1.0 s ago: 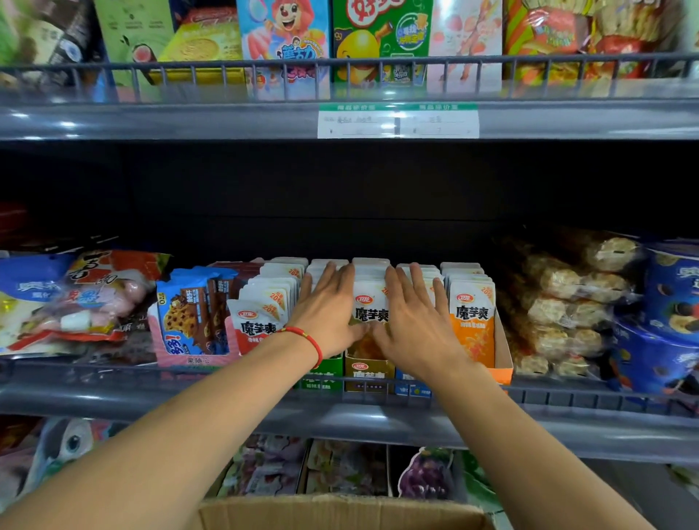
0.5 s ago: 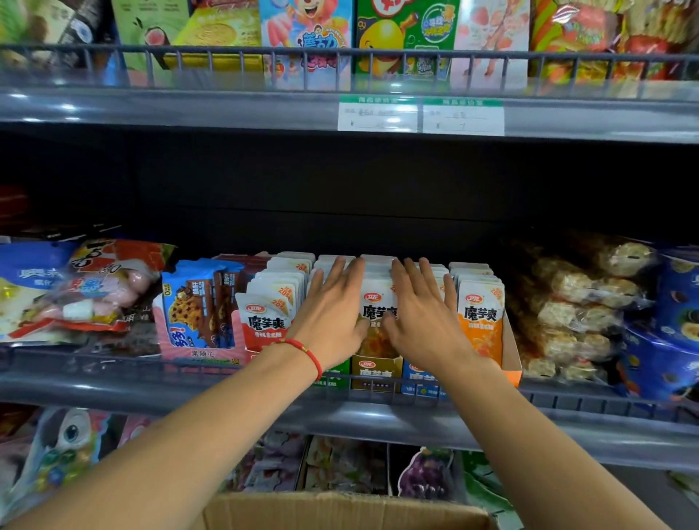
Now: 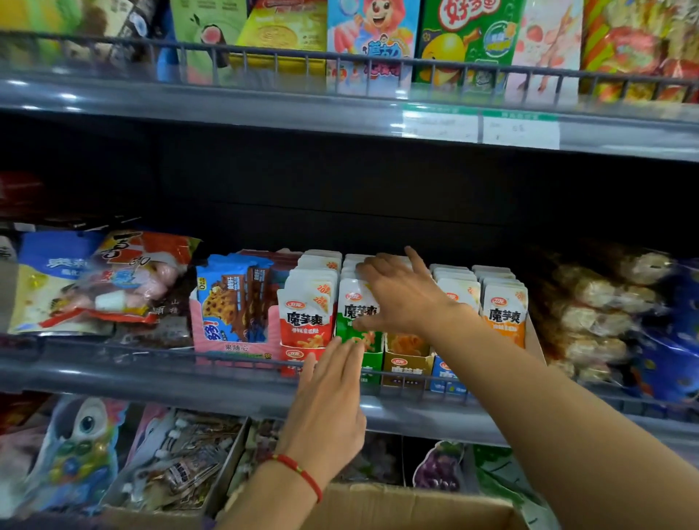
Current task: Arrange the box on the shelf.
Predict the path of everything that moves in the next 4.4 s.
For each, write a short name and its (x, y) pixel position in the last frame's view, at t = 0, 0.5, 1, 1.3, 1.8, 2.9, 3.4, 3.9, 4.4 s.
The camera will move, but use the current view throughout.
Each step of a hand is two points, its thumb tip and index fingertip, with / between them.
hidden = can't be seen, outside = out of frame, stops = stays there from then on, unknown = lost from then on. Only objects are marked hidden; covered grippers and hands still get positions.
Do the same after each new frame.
left hand: (362, 384)/(360, 322) (357, 392)/(361, 332) (360, 397)/(362, 333) (361, 399)/(361, 334) (362, 394)/(361, 333) (363, 387)/(368, 340) (322, 374)/(329, 323) (308, 303)/(331, 265) (304, 323)/(326, 268)
right hand: (353, 318)/(358, 261) (357, 347)/(355, 270) (354, 342)/(349, 260) (338, 329)/(345, 250) (344, 287)/(347, 255) (374, 285)/(365, 280) (359, 285)/(353, 264) (350, 328)/(342, 312) (351, 361)/(346, 351)

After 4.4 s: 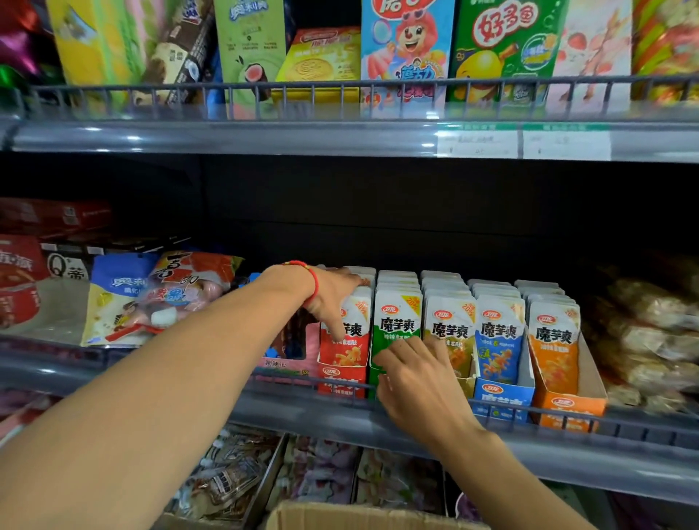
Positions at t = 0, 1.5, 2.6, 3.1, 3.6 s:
left hand: (340, 341)/(361, 285) (378, 322)/(367, 272) (361, 338)/(357, 272) (357, 350)/(360, 281) (352, 346)/(362, 279)
right hand: (388, 381)/(383, 369) (392, 399)/(388, 393) (389, 378)/(384, 332) (393, 354)/(394, 316) (391, 359)/(388, 317)

